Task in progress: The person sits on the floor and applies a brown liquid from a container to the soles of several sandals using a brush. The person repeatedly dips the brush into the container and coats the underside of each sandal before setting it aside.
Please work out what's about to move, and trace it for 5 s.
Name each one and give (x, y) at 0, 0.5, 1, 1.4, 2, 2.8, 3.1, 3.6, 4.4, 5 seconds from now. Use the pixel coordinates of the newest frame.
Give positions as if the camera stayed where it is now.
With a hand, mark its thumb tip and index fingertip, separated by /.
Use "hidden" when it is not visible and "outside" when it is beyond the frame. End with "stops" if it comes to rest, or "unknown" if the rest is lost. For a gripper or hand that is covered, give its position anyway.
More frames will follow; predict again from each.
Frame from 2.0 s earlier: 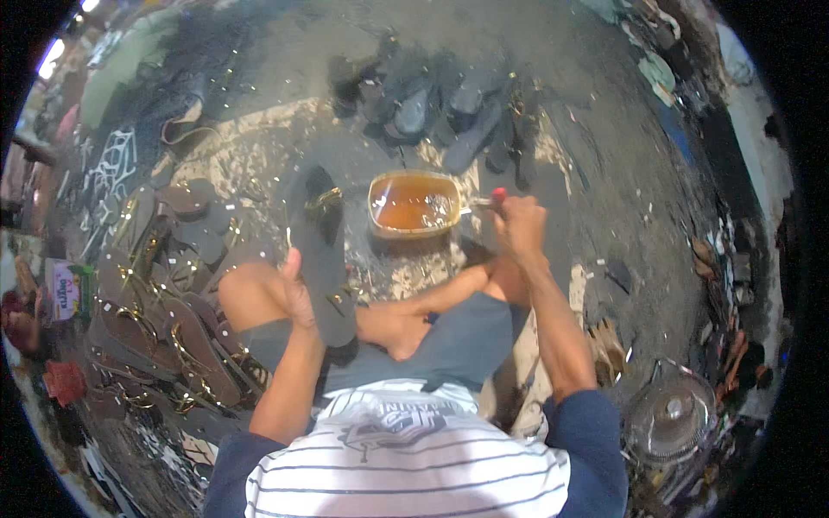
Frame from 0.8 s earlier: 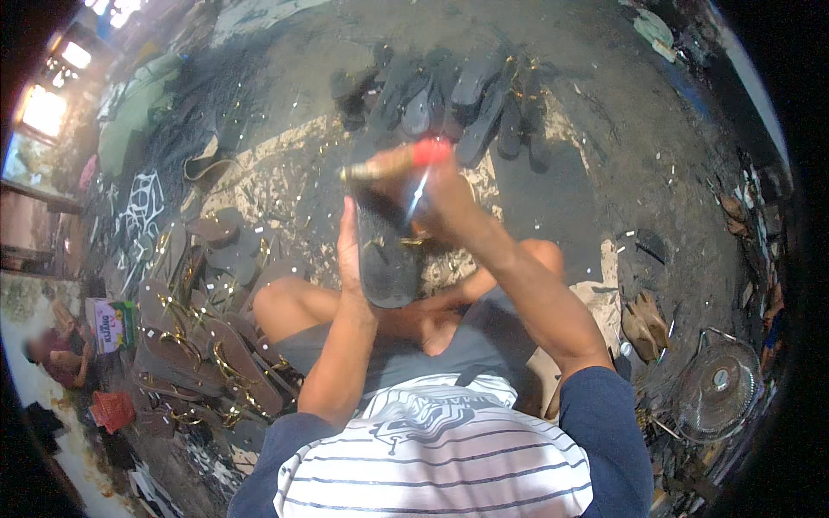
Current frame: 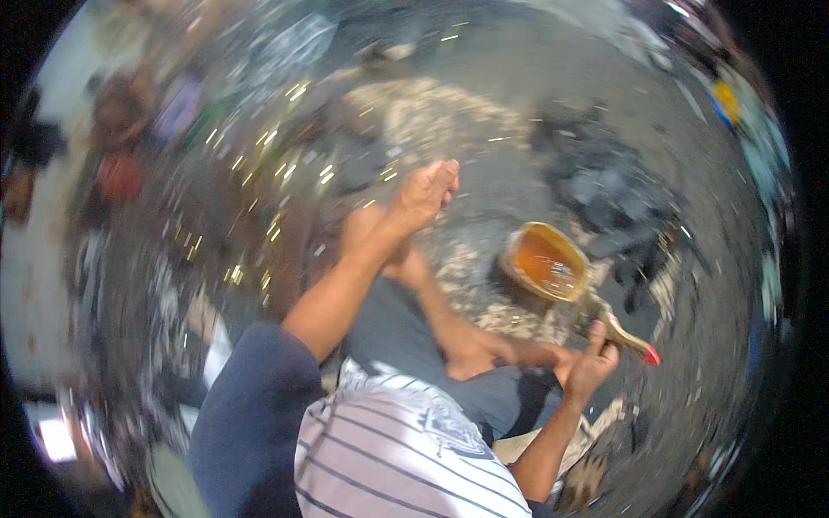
wooden brush with red tip: (618, 330) (562, 246) (641, 287) (556, 237) (553, 252) (610, 249) (644, 286) (512, 274) (588, 308) (633, 320)
dark sandal with gold straps: hidden (299, 200) (366, 237) (487, 280) (489, 252) (434, 304) (470, 220) (489, 200) (499, 190) hidden
left hand: (452, 173)/(457, 184) (294, 198)/(289, 179) (385, 269)/(371, 203) (462, 220)/(506, 225) (458, 184)/(517, 201) (396, 290)/(438, 295) (446, 200)/(482, 210) (461, 166)/(511, 183) (491, 161)/(509, 175) (336, 152)/(343, 186)
right hand: (596, 325)/(594, 320) (548, 254)/(560, 257) (623, 291)/(634, 285) (525, 237)/(529, 223) (512, 251)/(528, 231) (584, 243)/(592, 236) (608, 290)/(610, 291) (484, 280)/(496, 253) (566, 301)/(563, 291) (637, 319)/(635, 311)

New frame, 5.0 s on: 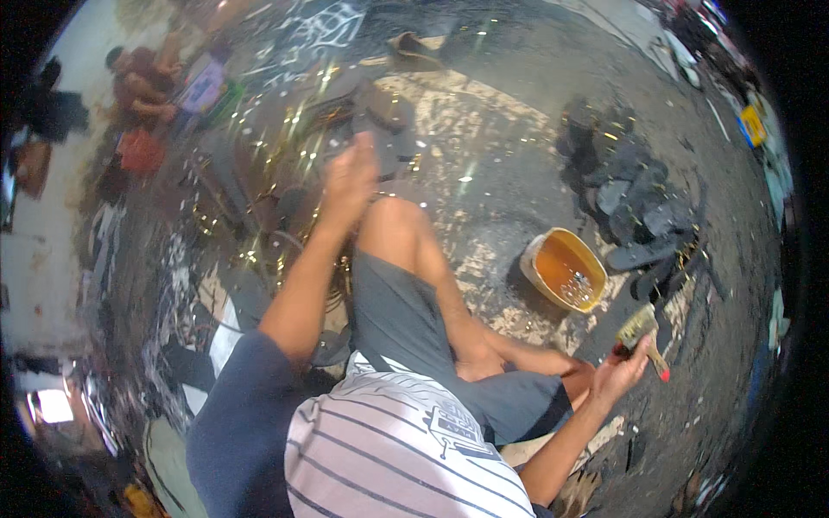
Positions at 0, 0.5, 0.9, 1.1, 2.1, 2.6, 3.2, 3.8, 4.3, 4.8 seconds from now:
wooden brush with red tip: (645, 339) (641, 303) (575, 258) (627, 294) (567, 234) (575, 259) (569, 290) (533, 286) (560, 252) (641, 352)
dark sandal with gold straps: hidden (315, 227) (389, 228) (399, 236) (487, 288) (450, 315) (526, 222) (540, 217) (526, 227) (500, 208)
left hand: (364, 139)/(368, 175) (318, 222)/(307, 220) (367, 212)/(369, 194) (400, 278)/(403, 227) (453, 210)/(508, 218) (399, 270)/(456, 285) (506, 197)/(538, 213) (507, 185)/(565, 223) (508, 192)/(550, 216) (480, 213)/(486, 218)
right hand: (650, 338)/(648, 330) (631, 288)/(620, 281) (577, 264)/(586, 261) (610, 293)/(618, 284) (527, 242)/(543, 223) (562, 267)/(576, 268) (556, 286)/(558, 274) (504, 289)/(513, 270) (533, 260)/(540, 237) (628, 340)/(632, 330)

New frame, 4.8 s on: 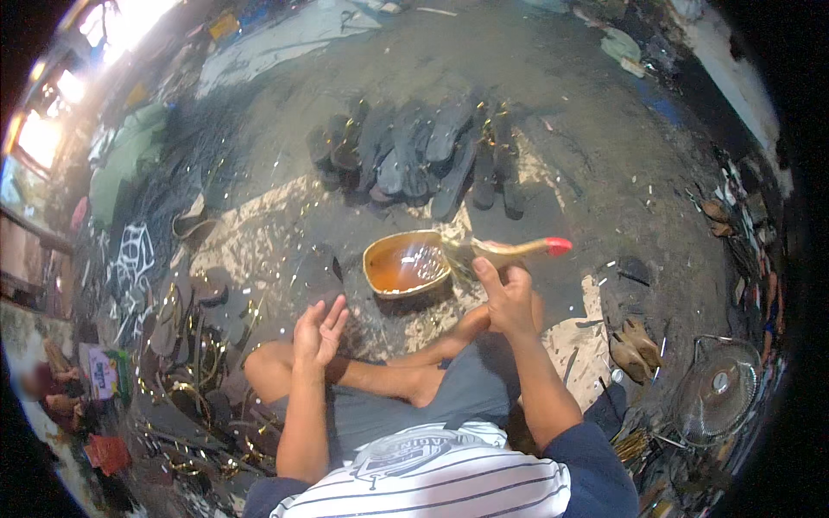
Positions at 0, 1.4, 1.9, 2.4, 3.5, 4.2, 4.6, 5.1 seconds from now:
wooden brush with red tip: (503, 253) (483, 244) (434, 221) (522, 176) (363, 246) (491, 205) (336, 268) (309, 297)
dark sandal with gold straps: (317, 285) (476, 134) stops
dark sandal with gold straps: hidden (171, 446) (270, 387) (262, 346) (339, 361) (291, 326) (290, 290) (308, 281)
left hand: (311, 301)/(321, 298) (174, 412)/(158, 424) (259, 388)/(245, 372) (285, 360)/(238, 323) (270, 348)/(306, 317) (247, 322)/(279, 304) (238, 301)/(281, 273) (262, 287)/(295, 273)
right hand: (477, 263)/(480, 248) (468, 249)/(467, 246) (421, 249)/(418, 237) (505, 171)/(501, 160) (355, 271)/(360, 261) (467, 219)/(473, 216) (311, 298)/(315, 283) (314, 322)/(305, 308)

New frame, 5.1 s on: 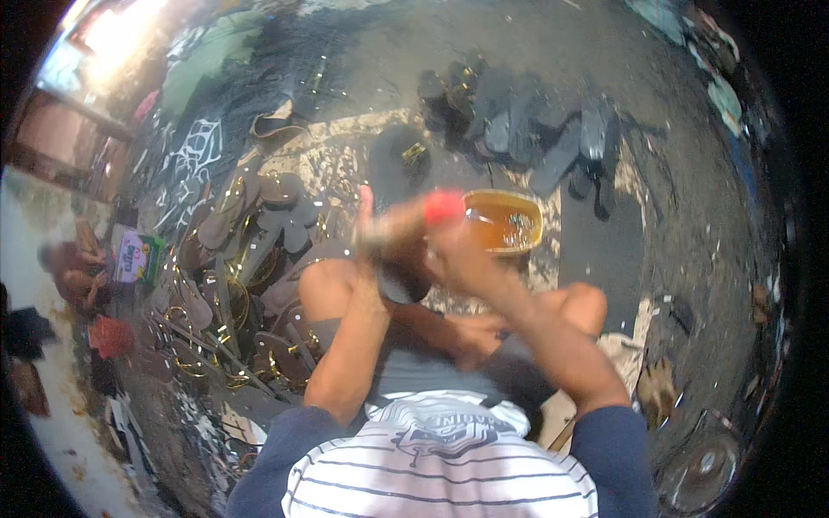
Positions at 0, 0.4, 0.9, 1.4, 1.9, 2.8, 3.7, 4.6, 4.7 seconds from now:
wooden brush with red tip: (409, 220) (511, 225) (664, 278) (630, 242) (590, 200) (543, 186) (464, 232) (498, 214) (541, 193)
dark sandal with gold straps: (400, 207) (384, 196) (499, 141) (531, 117) (558, 97) stops
dark sandal with gold straps: hidden hidden hidden hidden (204, 259) (335, 323) (428, 313) (410, 342) (403, 339)
left hand: (360, 195)/(405, 190) (349, 177)/(400, 177) (488, 184)/(496, 180) (389, 184)/(403, 199) (208, 242)/(195, 238) (354, 355)/(309, 293) (388, 270)/(430, 258) (374, 339)/(423, 321) (370, 340)/(414, 326)
right hand: (404, 248)/(402, 230) (459, 257)/(468, 221) (647, 270)/(647, 259) (622, 237)/(612, 246) (571, 199)/(570, 207) (527, 202)/(535, 192) (437, 268)/(440, 245) (501, 224)/(509, 214) (518, 203)/(523, 188)

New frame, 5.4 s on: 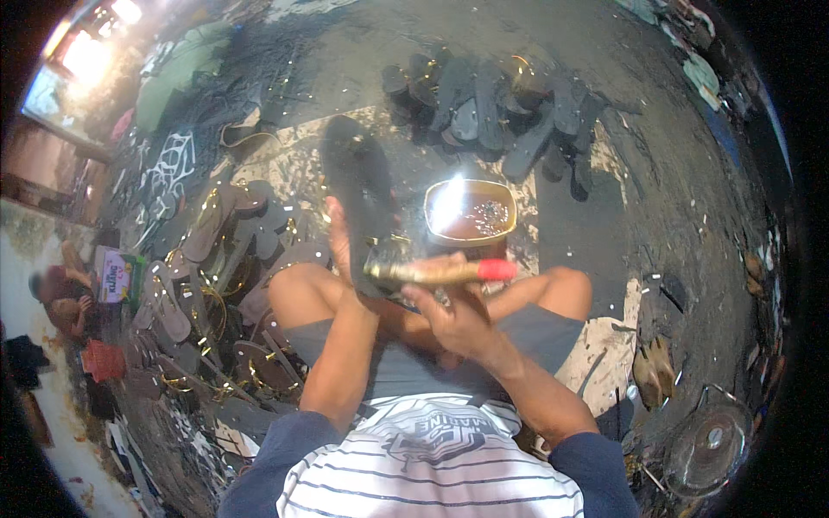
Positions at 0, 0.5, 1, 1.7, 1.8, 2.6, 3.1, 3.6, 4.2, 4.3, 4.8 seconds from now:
wooden brush with red tip: (438, 271) (431, 222) (584, 216) (486, 191) (473, 204) (408, 198) (407, 201) (468, 197) (547, 194) (458, 224) (410, 222)
dark sandal with gold straps: (364, 207) (404, 216) hidden hidden hidden hidden hidden hidden hidden hidden hidden
dark sandal with gold straps: hidden hidden hidden (261, 176) (291, 219) (372, 291) (373, 294) (380, 336) (378, 207) (385, 211) (383, 215)
left hand: (324, 204)/(377, 182) (362, 202)/(428, 194) (387, 99)/(398, 106) (258, 160)/(257, 152) (280, 201)/(277, 198) (310, 273)/(361, 236) (299, 262)/(358, 227) (327, 335)/(390, 316) (343, 205)/(391, 192) (350, 210)/(407, 195) (336, 212)/(393, 194)
right hand: (400, 301)/(403, 259) (416, 265)/(409, 241) (545, 235)/(551, 216) (478, 208)/(486, 192) (475, 213)/(480, 200) (375, 221)/(383, 198) (376, 237)/(382, 215) (467, 208)/(475, 199) (491, 208)/(488, 197) (421, 240)/(429, 215) (402, 251)/(387, 235)

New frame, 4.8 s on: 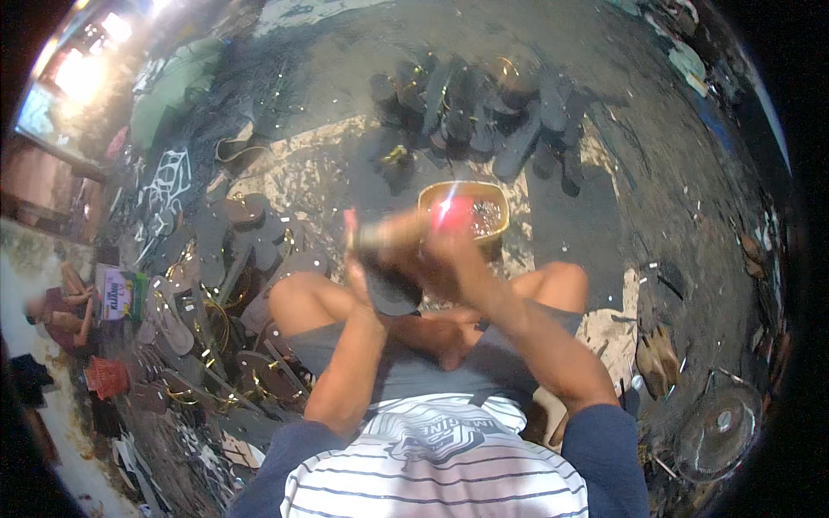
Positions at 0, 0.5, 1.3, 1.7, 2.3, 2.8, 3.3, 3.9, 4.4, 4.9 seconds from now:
wooden brush with red tip: (412, 227) (524, 253) (565, 195) (461, 198) (582, 159) (389, 198) (415, 186) (469, 198) (515, 203) (405, 185)
dark sandal with gold straps: (386, 220) (454, 197) hidden hidden hidden hidden hidden hidden hidden hidden
dark sandal with gold straps: hidden hidden (206, 334) (260, 315) (280, 282) (369, 309) (380, 294) (381, 343) (360, 223) (395, 228)
left hand: (340, 218)/(395, 199) (436, 174)/(471, 179) (206, 315)/(184, 313) (246, 323)/(230, 296) (280, 291)/(288, 272) (306, 281)/(355, 250) (312, 264)/(357, 236) (342, 357)/(391, 333) (330, 229)/(369, 210) (346, 219)/(385, 196)
right hand: (404, 254)/(390, 239) (487, 274)/(491, 250) (546, 201)/(547, 205) (464, 204)/(471, 194) (556, 158)/(548, 161) (361, 250)/(363, 229) (379, 230)/(383, 227) (469, 210)/(476, 201) (460, 222)/(461, 228) (393, 229)/(391, 214)

